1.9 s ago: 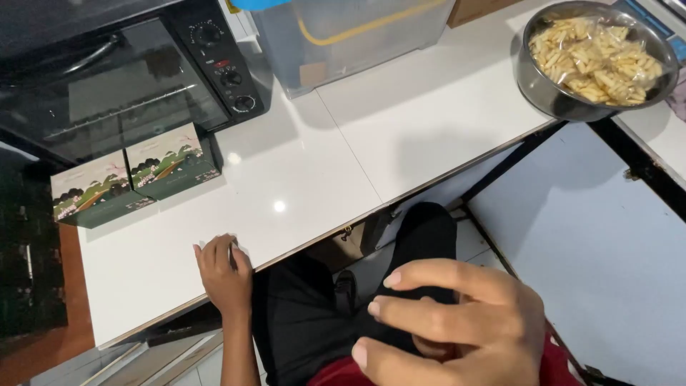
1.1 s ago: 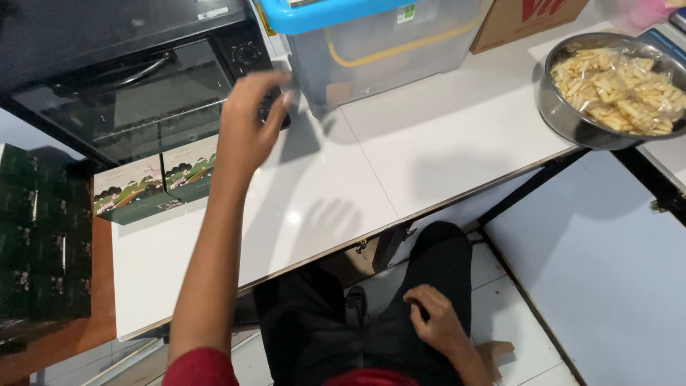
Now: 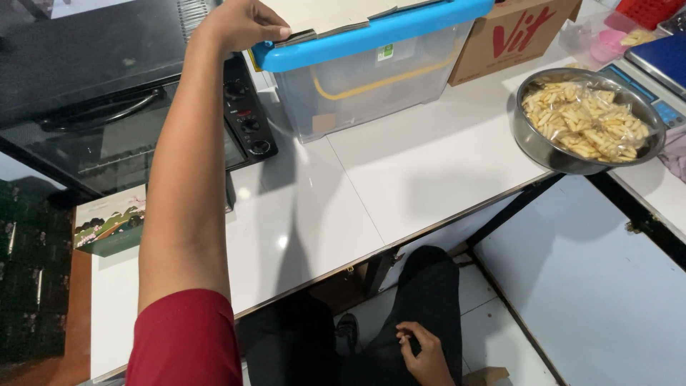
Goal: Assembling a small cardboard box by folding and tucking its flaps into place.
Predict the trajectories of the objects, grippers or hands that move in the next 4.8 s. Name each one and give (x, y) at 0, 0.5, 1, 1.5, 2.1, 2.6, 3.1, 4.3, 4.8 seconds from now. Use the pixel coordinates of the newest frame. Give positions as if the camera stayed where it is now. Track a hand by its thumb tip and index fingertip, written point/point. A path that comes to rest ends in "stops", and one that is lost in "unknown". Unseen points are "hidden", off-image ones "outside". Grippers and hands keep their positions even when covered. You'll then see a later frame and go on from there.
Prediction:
green printed cardboard box blank: (327, 14) outside outside (407, 212) (369, 219) (348, 239) (347, 224) (343, 212) (342, 213)
left hand: (287, 32)/(287, 34) (274, 1)/(277, 0) outside (375, 253)/(391, 253) (347, 285)/(366, 258) (306, 315)/(333, 271) (351, 269)/(341, 248) (350, 284)/(353, 247) (310, 284)/(316, 264)
right hand: (402, 335)/(396, 328) (403, 334)/(397, 327) (405, 331)/(399, 327) (402, 335)/(395, 325) (404, 268)/(422, 239) (403, 302)/(380, 273) (389, 283)/(409, 257) (371, 273)/(363, 247) (393, 263)/(378, 242)

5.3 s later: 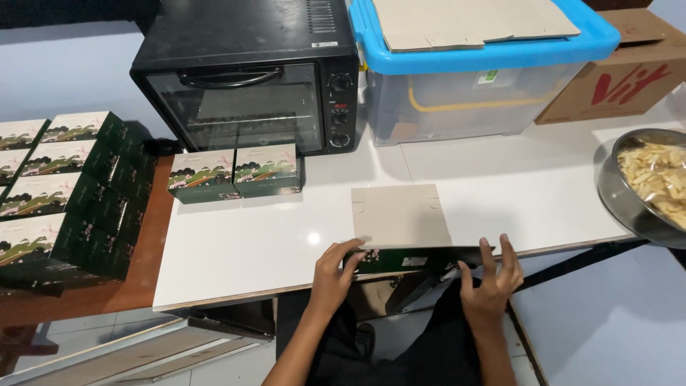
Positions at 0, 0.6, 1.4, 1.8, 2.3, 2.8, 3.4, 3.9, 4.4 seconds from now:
green printed cardboard box blank: (404, 228) (406, 223) (406, 228) (403, 230) (405, 240) (397, 233) (420, 231) (409, 209) (410, 209)
left hand: (361, 255)/(363, 241) (401, 260)/(403, 234) (393, 266)/(383, 230) (387, 281)/(384, 248) (367, 233)/(367, 216) (368, 294)/(345, 257) (376, 297)/(376, 294) (421, 254)/(424, 250) (396, 281)/(405, 249)
right hand: (460, 263)/(479, 241) (409, 259)/(407, 234) (414, 261)/(425, 222) (413, 276)/(403, 231) (432, 266)/(424, 266) (477, 251)/(469, 230) (466, 224)/(468, 206) (417, 295)/(420, 268) (430, 281)/(426, 260)

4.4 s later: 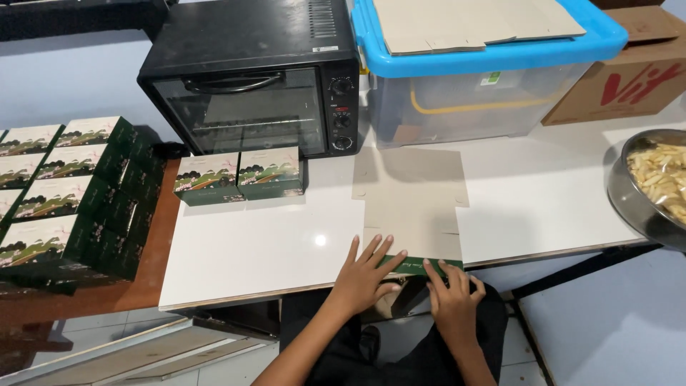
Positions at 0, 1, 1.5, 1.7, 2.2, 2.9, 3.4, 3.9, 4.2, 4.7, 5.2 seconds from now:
green printed cardboard box blank: (412, 212) (392, 217) (393, 222) (400, 225) (431, 220) (407, 232) (415, 240) (424, 246) (423, 245) (422, 243) (421, 238)
left hand: (397, 284)/(406, 252) (374, 240)/(365, 218) (375, 243)/(367, 221) (388, 255)/(376, 229) (384, 250)/(373, 219) (364, 280)/(363, 246) (349, 287)/(353, 263) (359, 257)/(359, 240) (357, 248)/(361, 232) (368, 294)/(375, 265) (370, 257)/(372, 236)
right hand: (432, 284)/(427, 264) (407, 241)/(409, 220) (404, 245)/(414, 221) (409, 251)/(425, 228) (441, 246)/(456, 250) (444, 299)/(417, 260) (484, 292)/(459, 258) (405, 306)/(405, 270) (404, 290)/(406, 264) (412, 273)/(411, 260) (418, 276)/(409, 261)

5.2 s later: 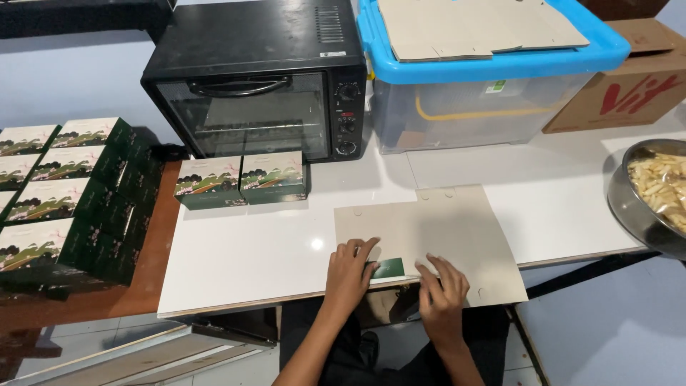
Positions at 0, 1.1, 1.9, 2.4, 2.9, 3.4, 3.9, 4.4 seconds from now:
green printed cardboard box blank: (427, 242) (424, 236) (418, 224) (422, 227) (422, 226) (418, 231) (411, 229) (411, 226)
left hand: (375, 261)/(377, 239) (391, 286)/(389, 258) (407, 285)/(411, 255) (410, 282)/(410, 261) (419, 274)/(415, 248) (405, 288)/(408, 258) stops
right hand: (423, 281)/(415, 266) (389, 270)/(391, 238) (440, 298)/(437, 256) (461, 250)/(461, 235) (416, 253)/(418, 229) (436, 302)/(434, 256) (466, 259)/(463, 255) (452, 226)/(459, 204)

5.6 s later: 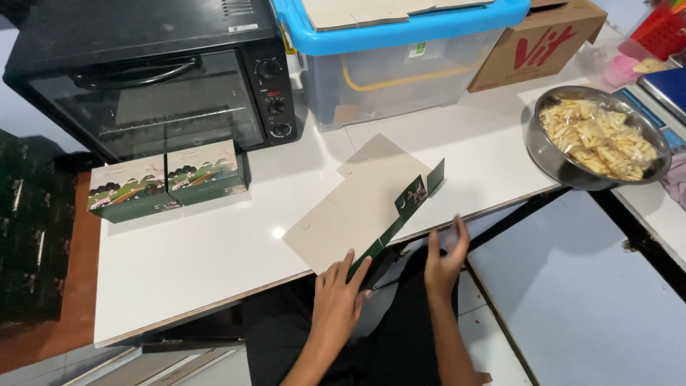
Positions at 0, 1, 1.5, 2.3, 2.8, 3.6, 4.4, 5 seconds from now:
green printed cardboard box blank: (362, 209) (391, 244) (385, 229) (386, 218) (386, 221) (386, 215) stops
left hand: (364, 290)/(369, 259) (337, 303)/(323, 247) (336, 285)/(330, 251) (345, 260)/(347, 244) (350, 261)/(350, 234) (348, 265)/(366, 243) (376, 264)/(384, 236) (374, 263)/(382, 233)
right hand: (429, 235)/(450, 219) (443, 215)/(430, 195) (381, 260)/(374, 233) (363, 243)/(370, 217) (362, 258)/(349, 245) (401, 233)/(401, 220) (438, 249)/(424, 234) (433, 249)/(417, 223)

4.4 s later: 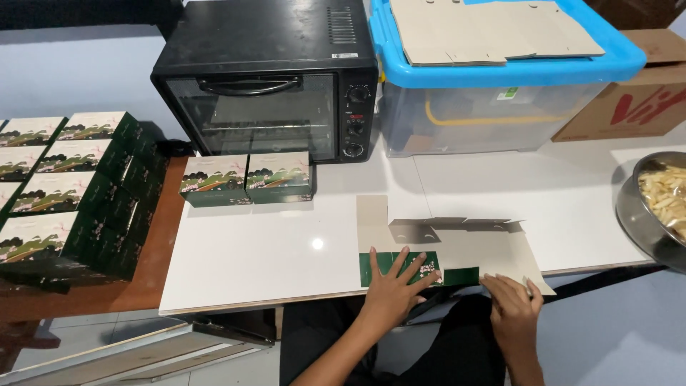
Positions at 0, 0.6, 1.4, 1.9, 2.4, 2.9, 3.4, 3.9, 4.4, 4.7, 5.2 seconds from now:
green printed cardboard box blank: (448, 250) (446, 245) (442, 244) (438, 244) (436, 239) (437, 237) (434, 240) (442, 243) (446, 240) (440, 244) (433, 235)
left hand: (426, 298)/(440, 271) (423, 297)/(438, 267) (424, 297)/(438, 267) (423, 296)/(437, 264) (429, 290)/(433, 262) (445, 293)/(452, 257) (417, 321)/(428, 287) (373, 240)/(354, 201) (374, 229)/(364, 192) (371, 273)/(386, 262) (404, 286)/(418, 264)
right hand: (496, 298)/(482, 279) (489, 296)/(476, 265) (532, 281)/(518, 257) (484, 261)/(494, 241) (474, 260)/(494, 229) (453, 256)/(473, 228) (473, 243)/(484, 218) (422, 300)/(441, 274) (382, 317)/(420, 274) (385, 317)/(429, 264) (476, 312)/(492, 301)

